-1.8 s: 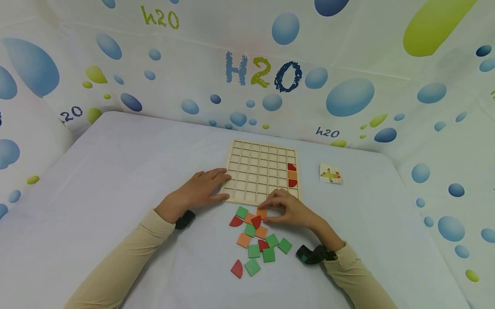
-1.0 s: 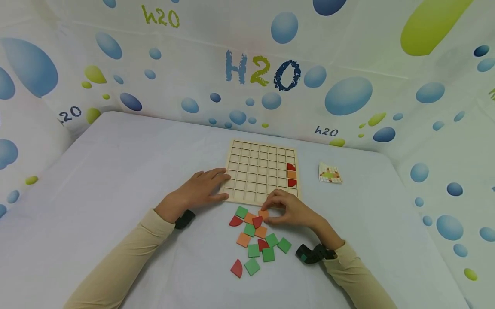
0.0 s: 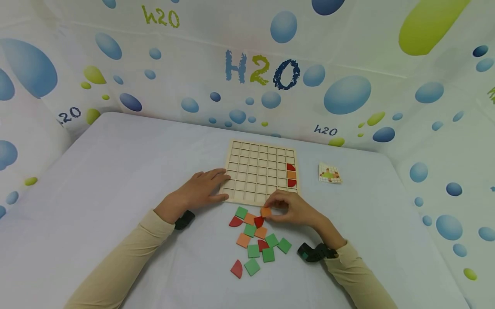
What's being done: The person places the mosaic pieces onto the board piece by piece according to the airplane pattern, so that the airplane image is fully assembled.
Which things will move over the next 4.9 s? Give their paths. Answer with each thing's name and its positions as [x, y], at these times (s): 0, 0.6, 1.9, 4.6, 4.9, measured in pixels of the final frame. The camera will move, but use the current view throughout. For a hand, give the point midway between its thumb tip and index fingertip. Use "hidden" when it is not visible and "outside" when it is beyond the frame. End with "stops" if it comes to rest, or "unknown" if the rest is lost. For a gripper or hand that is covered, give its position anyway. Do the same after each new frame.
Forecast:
orange square tile: [265, 212] [271, 201] [287, 181] stops
right hand: [260, 214] [265, 203] [282, 184] [273, 189] [269, 194]

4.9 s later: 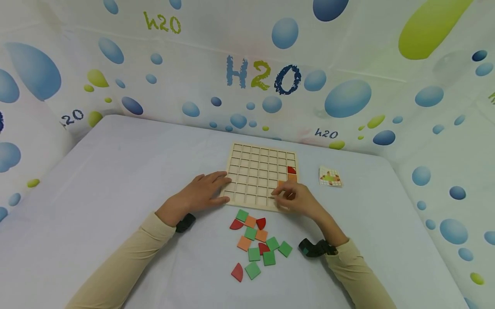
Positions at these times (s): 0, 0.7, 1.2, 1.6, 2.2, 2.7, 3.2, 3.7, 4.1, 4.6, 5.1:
orange square tile: [261, 235] [261, 235] [261, 235] [262, 234] [261, 231] [261, 227] [263, 220] [266, 211] [270, 203] [276, 193] [284, 184]
right hand: [269, 198] [261, 210] [259, 225] [259, 232] [258, 232] [259, 227] [262, 222] [265, 214] [267, 206] [273, 195] [282, 185]

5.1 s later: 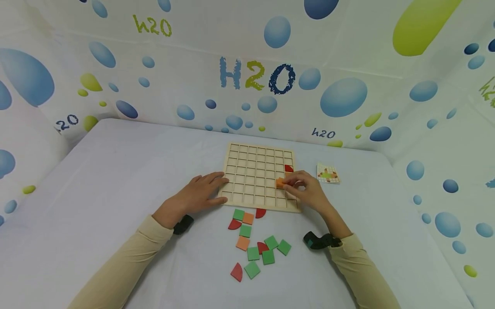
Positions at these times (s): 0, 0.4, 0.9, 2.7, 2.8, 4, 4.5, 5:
right hand: [278, 186] [280, 185] [279, 184] [275, 177] [275, 177] [277, 180] [269, 186] [259, 193]

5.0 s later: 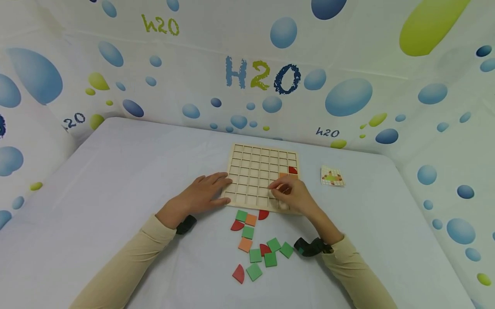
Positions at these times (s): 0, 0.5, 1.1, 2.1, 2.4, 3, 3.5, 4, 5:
green square tile: [247, 233] [247, 233] [250, 229] [251, 233] [251, 231] [253, 227] [258, 218] [263, 207] [276, 187]
right hand: [264, 191] [255, 199] [247, 225] [247, 234] [247, 234] [249, 230] [253, 220] [258, 210] [272, 190]

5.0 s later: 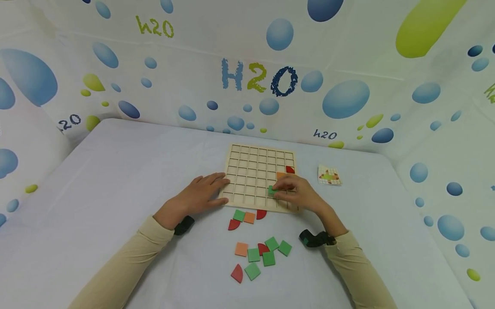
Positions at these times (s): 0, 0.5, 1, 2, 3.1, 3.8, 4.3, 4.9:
green square tile: [239, 215] [239, 215] [239, 215] [239, 215] [239, 215] [240, 220] [243, 224] [246, 223]
right hand: [268, 193] [269, 190] [266, 187] [262, 190] [240, 209] [234, 223] [237, 226] [239, 228]

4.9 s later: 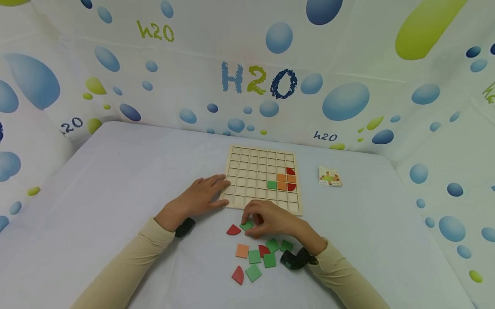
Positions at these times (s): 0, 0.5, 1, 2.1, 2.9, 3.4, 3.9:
green square tile: [247, 225] [248, 223] [253, 213] [270, 192] [272, 184] [270, 182] [270, 180]
right hand: [239, 229] [241, 228] [245, 217] [261, 195] [264, 187] [266, 185] [265, 181]

